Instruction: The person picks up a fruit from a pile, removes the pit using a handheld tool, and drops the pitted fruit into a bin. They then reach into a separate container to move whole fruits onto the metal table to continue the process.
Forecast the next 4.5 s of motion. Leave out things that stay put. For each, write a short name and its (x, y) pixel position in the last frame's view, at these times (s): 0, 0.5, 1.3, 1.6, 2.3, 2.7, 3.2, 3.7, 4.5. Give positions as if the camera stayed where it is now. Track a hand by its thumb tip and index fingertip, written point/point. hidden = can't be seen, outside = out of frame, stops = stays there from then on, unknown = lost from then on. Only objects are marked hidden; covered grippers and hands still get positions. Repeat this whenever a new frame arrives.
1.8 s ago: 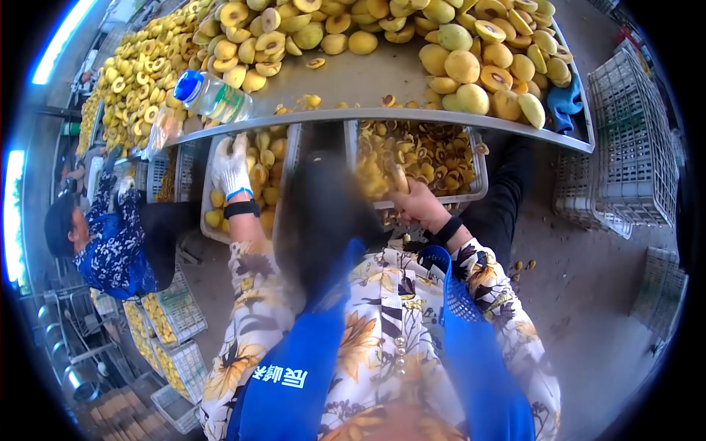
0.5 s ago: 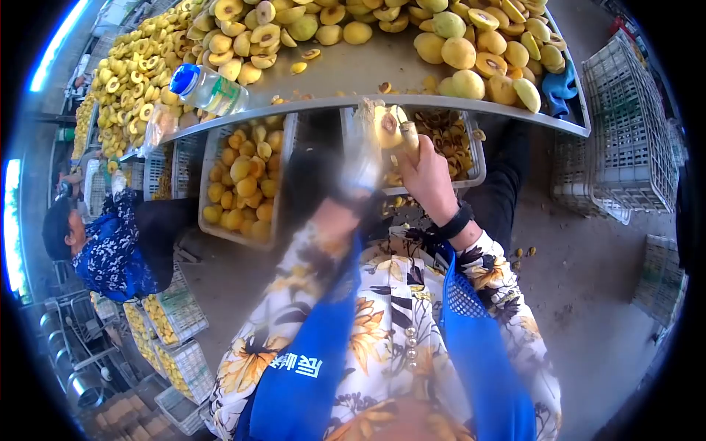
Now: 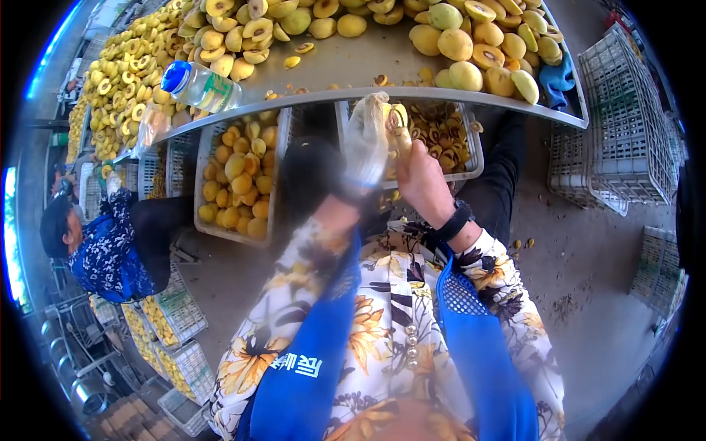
wooden-handled pitting tool: (402, 135) (390, 146) (382, 152) (376, 147) (413, 157) (462, 134) (448, 116) (400, 134) (404, 143)
yellow peach half: (393, 118) (381, 126) (385, 125) (373, 113) hidden hidden hidden hidden hidden
yellow peach half: (455, 44) (455, 44) (455, 44) (455, 44) (455, 44) (442, 56) (412, 116) (391, 108) (402, 121)
left hand: (373, 102)/(387, 101) (378, 98)/(388, 111) (375, 100)/(384, 107) (354, 81)/(380, 102) (444, 45)/(458, 33) (441, 65)/(437, 40) (403, 100)/(409, 91) (367, 97)/(392, 95) (396, 114)/(392, 95)
right hand: (399, 162)/(410, 157) (391, 172)/(396, 161) (377, 177)/(376, 172) (375, 179)/(368, 174) (404, 173)/(405, 172) (451, 148)/(454, 141) (428, 127)/(439, 110) (397, 157)/(408, 151) (403, 168)/(409, 162)

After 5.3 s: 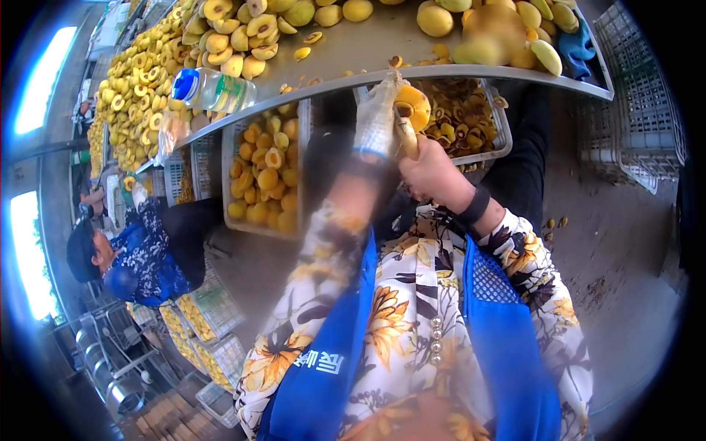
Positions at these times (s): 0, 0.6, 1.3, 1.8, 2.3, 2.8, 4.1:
wooden-handled pitting tool: (407, 135) (386, 140) (393, 122) (432, 122) (487, 108) (423, 95) (400, 136)
yellow peach half: (411, 108) (392, 109) (268, 123) hidden hidden hidden hidden
yellow peach half: (435, 19) (435, 19) (435, 19) (435, 19) (431, 15) (390, 92) (398, 103)
left hand: (394, 75)/(405, 85) (387, 86)/(391, 95) (239, 123)/(267, 111) (368, 22)/(347, 9) (435, 11)/outside (366, 78)/(374, 71) (380, 77)/(390, 78)
right hand: (401, 162)/(400, 156) (383, 171)/(378, 164) (386, 150)/(386, 148) (427, 141)/(432, 140) (473, 117)/(467, 113) (414, 115)/(426, 100) (394, 160)/(394, 152)

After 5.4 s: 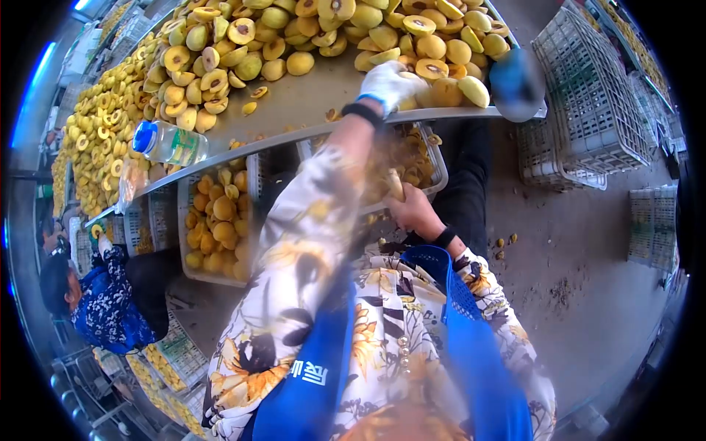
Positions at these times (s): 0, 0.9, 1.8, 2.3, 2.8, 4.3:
wooden-handled pitting tool: (396, 185) (360, 166) (343, 192) (360, 188) (394, 179) (353, 178)
yellow peach half: (415, 93) (345, 139) (350, 162) (214, 210) hidden hidden
yellow-green peach half: (384, 56) (384, 56) (384, 56) (384, 56) (391, 54) (348, 156)
left hand: (422, 86)/(411, 81) (338, 136)/(344, 122) (329, 142)/(346, 145) (203, 190)/(202, 196) (400, 63)/(393, 48) (335, 136)/(342, 139)
right hand: (388, 198)/(392, 198) (354, 192)/(362, 183) (341, 221)/(341, 216) (355, 202)/(361, 202) (389, 194)/(397, 197) (358, 205)/(366, 195)

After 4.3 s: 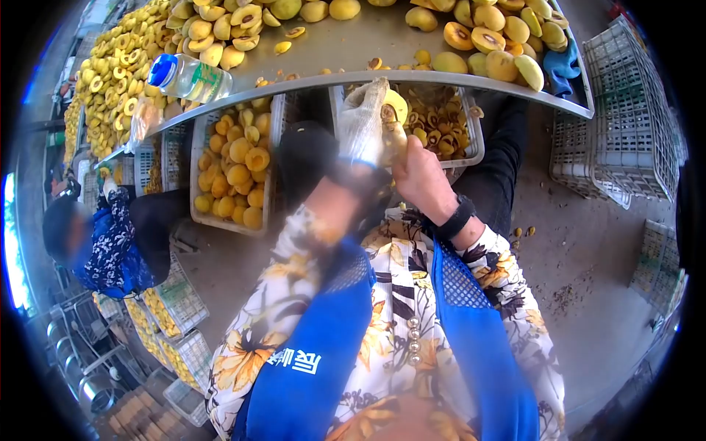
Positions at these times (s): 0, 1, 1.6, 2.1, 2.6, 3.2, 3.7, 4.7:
wooden-handled pitting tool: (395, 132) (400, 132) (390, 147) (369, 137) (408, 140) (470, 86) (423, 119) (407, 127)
yellow-green peach half: (394, 107) (396, 108) (390, 116) (305, 108) hidden hidden hidden hidden
orange-yellow peach half: (458, 36) (458, 36) (458, 36) (458, 36) (458, 36) (443, 67) (401, 93) (405, 99)
left hand: (382, 83)/(389, 88) (383, 94)/(392, 92) (387, 101)/(385, 91) (281, 94)/(306, 96) (380, 15)/(370, 9) (447, 64)/(437, 50) (381, 66)/(404, 71) (387, 71)/(406, 81)
right hand: (396, 163)/(406, 154) (394, 160)/(402, 151) (382, 170)/(384, 165) (366, 168)/(357, 162) (400, 155)/(401, 156) (452, 92)/(463, 78) (416, 137)/(430, 136) (400, 149)/(408, 144)

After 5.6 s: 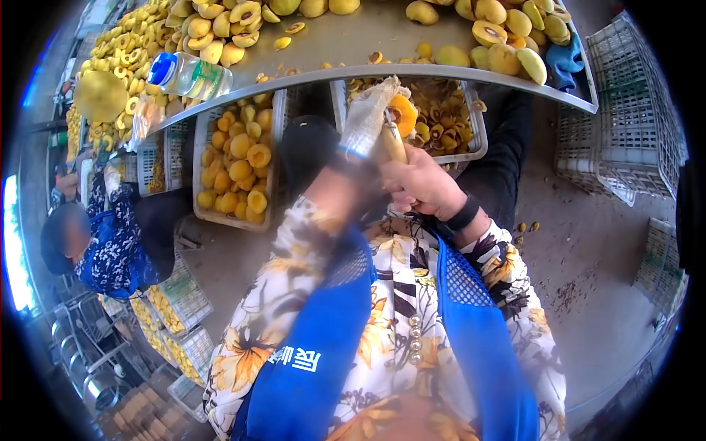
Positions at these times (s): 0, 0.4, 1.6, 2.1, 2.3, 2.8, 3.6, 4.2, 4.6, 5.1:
wooden-handled pitting tool: (393, 139) (376, 137) (375, 139) (360, 142) (364, 142) (370, 145) (366, 142) (351, 123) (355, 122) (361, 121)
orange-yellow peach half: (402, 115) (380, 108) hidden hidden hidden hidden hidden hidden hidden hidden
left hand: (390, 82)/(404, 93) (376, 78)/(384, 89) (220, 139)/(202, 140) (245, 146)/(235, 137) (238, 139)/(232, 131) (191, 141)/(182, 147) (201, 138)/(189, 143) (218, 134)/(210, 131) (239, 138)/(220, 132) (222, 123)/(216, 124)
right hand: (385, 170)/(385, 167) (369, 171)/(366, 165) (375, 167)/(373, 163) (360, 160)/(362, 161) (362, 159)/(365, 160) (370, 168)/(368, 162) (359, 154)/(363, 156) (351, 142)/(351, 140) (352, 142)/(334, 122) (359, 140)/(362, 138)

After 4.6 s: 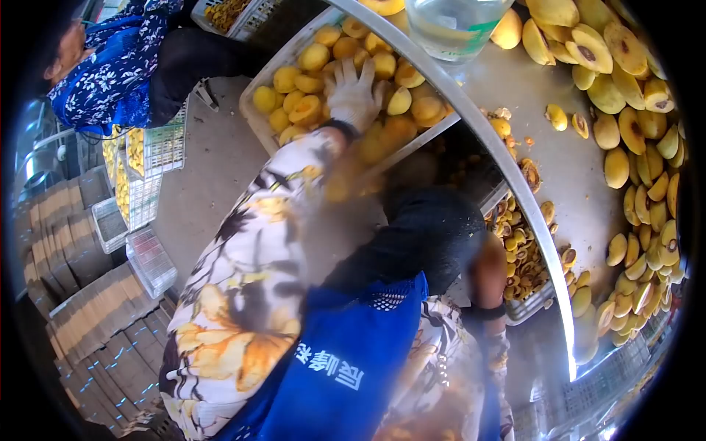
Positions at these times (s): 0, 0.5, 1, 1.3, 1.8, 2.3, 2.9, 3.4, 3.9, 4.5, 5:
wooden-handled pitting tool: (495, 240) (499, 243) (501, 255) (491, 262) (488, 265) (485, 267) hidden hidden (486, 256) (503, 248) (499, 243)
left hand: (381, 92)/(366, 61) (369, 38)/(358, 27) (360, 82)/(353, 60) (353, 194)/(336, 181) (304, 162)/(291, 148) (354, 130)/(334, 102) (300, 102)/(279, 83) (267, 122)/(271, 115) (279, 104)/(259, 93) (282, 96)/(261, 92) (281, 92)/(264, 89)
right hand: (476, 252)/(487, 226) (481, 256)/(483, 254) (485, 262)/(486, 261) (476, 268)/(476, 267) (464, 275)/(472, 270) (468, 272)/(471, 269) (466, 271)/(471, 267) (471, 266)/(474, 258) (470, 262)/(474, 258) (490, 251)/(490, 252) (485, 249)/(486, 240)

